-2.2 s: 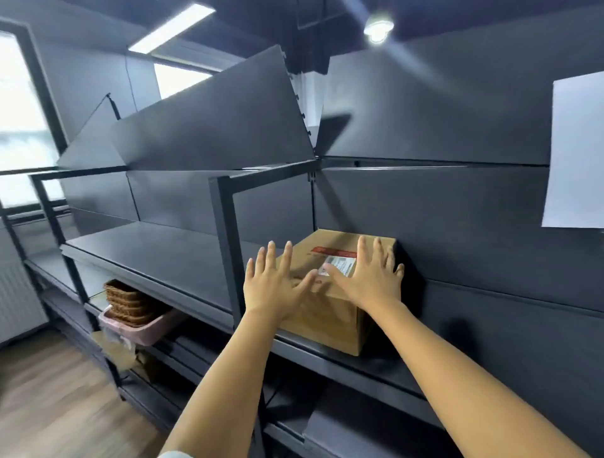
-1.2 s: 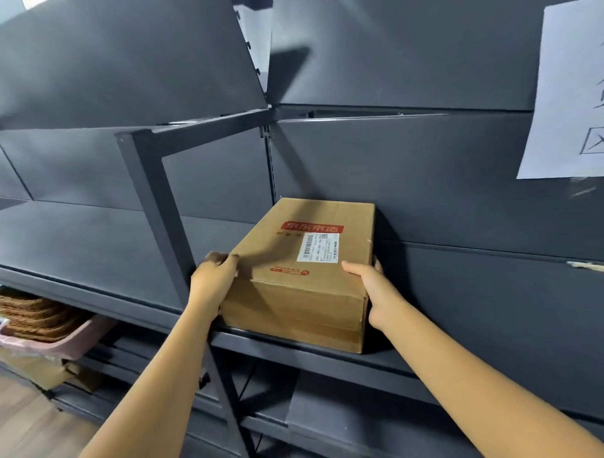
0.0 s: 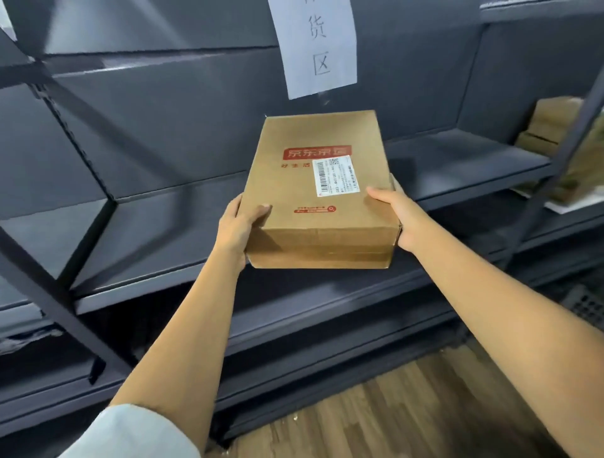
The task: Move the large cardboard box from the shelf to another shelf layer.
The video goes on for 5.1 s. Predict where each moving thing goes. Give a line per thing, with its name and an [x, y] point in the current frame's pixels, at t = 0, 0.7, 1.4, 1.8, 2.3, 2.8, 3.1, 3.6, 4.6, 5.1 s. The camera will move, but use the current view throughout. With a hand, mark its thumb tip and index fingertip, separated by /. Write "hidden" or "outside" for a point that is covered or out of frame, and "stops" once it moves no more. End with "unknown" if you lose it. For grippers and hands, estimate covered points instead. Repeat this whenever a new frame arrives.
large cardboard box with red logo: [321, 184] [596, 281] outside outside outside outside outside outside outside outside
left hand: [266, 202]/[255, 194] [524, 292]/[488, 267] outside/[593, 349] outside outside outside outside outside outside outside
right hand: [363, 190]/[370, 175] outside outside outside outside outside outside outside outside outside

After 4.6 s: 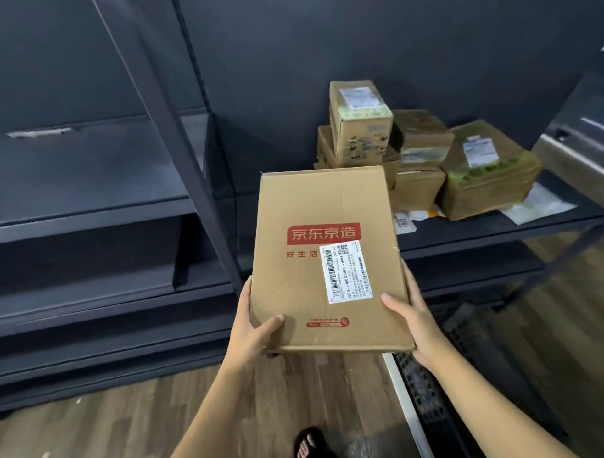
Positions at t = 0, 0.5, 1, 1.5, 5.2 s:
large cardboard box with red logo: [327, 258] [312, 222] [296, 229] [310, 184] hidden
left hand: [287, 319]/[259, 276] [284, 286]/[245, 252] [272, 296]/[228, 263] [234, 257]/[225, 231] unknown
right hand: [380, 295]/[392, 261] [367, 250]/[372, 218] [353, 253]/[355, 219] [376, 227]/[387, 175] unknown

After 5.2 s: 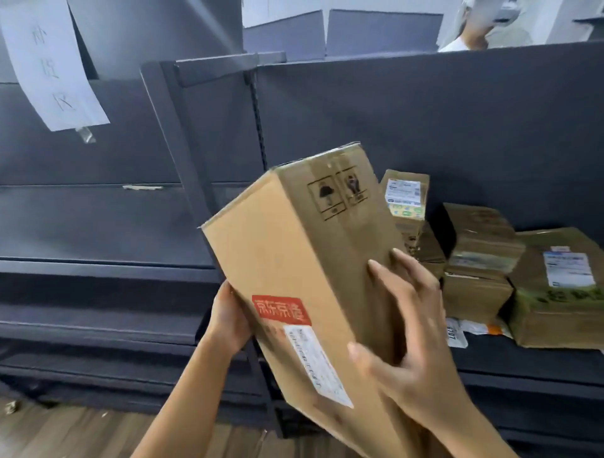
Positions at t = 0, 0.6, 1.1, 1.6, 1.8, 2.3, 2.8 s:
large cardboard box with red logo: hidden [337, 291] [331, 220] [317, 225] [319, 222] [308, 212] [337, 226]

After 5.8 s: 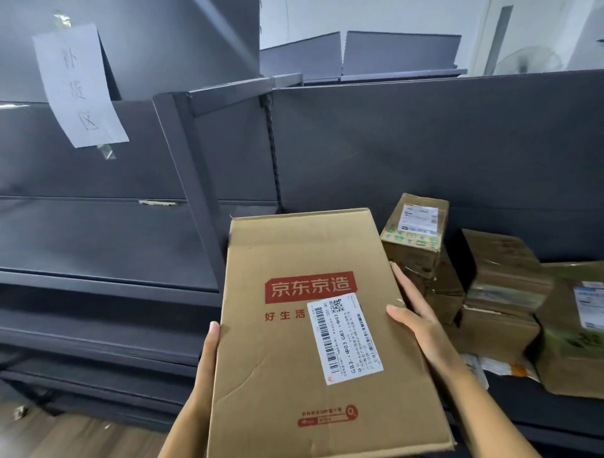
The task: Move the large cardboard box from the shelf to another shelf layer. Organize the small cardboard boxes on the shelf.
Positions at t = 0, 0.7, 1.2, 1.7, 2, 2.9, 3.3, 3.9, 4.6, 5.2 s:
large cardboard box with red logo: hidden [340, 356] [331, 352] [321, 335] [316, 313] [316, 292] [310, 288] stops
narrow cardboard box with green and blue pattern: [415, 233] [415, 233] [415, 233] [415, 233] [415, 233] [415, 233] [415, 233] [341, 202] [299, 205] [302, 202]

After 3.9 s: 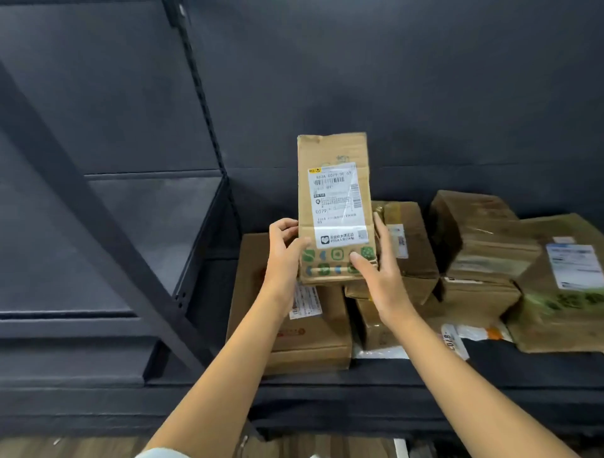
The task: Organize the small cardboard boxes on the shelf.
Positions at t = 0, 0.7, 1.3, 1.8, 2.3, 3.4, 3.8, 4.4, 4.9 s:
narrow cardboard box with green and blue pattern: [335, 208] [282, 241] [282, 233] [279, 216] [293, 239] [291, 221] [280, 233] [251, 242] [253, 231]
left hand: [311, 242]/[301, 223] [247, 258]/[252, 246] [245, 257]/[268, 255] [292, 246]/[276, 223] [249, 246]/[275, 250] [230, 223]/[275, 248] [250, 234]/[279, 243] [230, 249]/[234, 247] [231, 239]/[233, 239]
right hand: [346, 257]/[367, 216] [320, 251]/[324, 213] [306, 258]/[302, 235] [278, 281]/[309, 225] [310, 248]/[319, 223] [298, 221]/[325, 197] [292, 248]/[302, 226] [259, 255]/[283, 232] [260, 243]/[283, 223]

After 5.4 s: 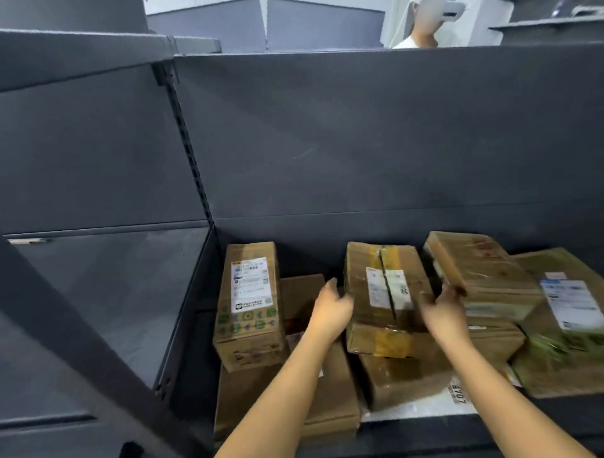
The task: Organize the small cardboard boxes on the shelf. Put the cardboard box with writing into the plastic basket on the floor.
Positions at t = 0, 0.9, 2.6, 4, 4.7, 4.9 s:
small cardboard box with yellow tape: [389, 297] [353, 253] [321, 260] [306, 308] stops
cardboard box with black writing: [404, 373] [404, 373] [404, 373] [404, 373] [404, 373] [425, 357]
left hand: [356, 292]/[343, 281] [316, 308]/[310, 284] [263, 243]/[300, 244] [278, 335]/[249, 298] [388, 374]/[379, 377] [395, 374]/[380, 376]
right hand: [418, 298]/[437, 294] [390, 299]/[402, 270] [328, 323]/[338, 259] [339, 301]/[343, 288] [419, 361]/[435, 348] [427, 362]/[440, 354]

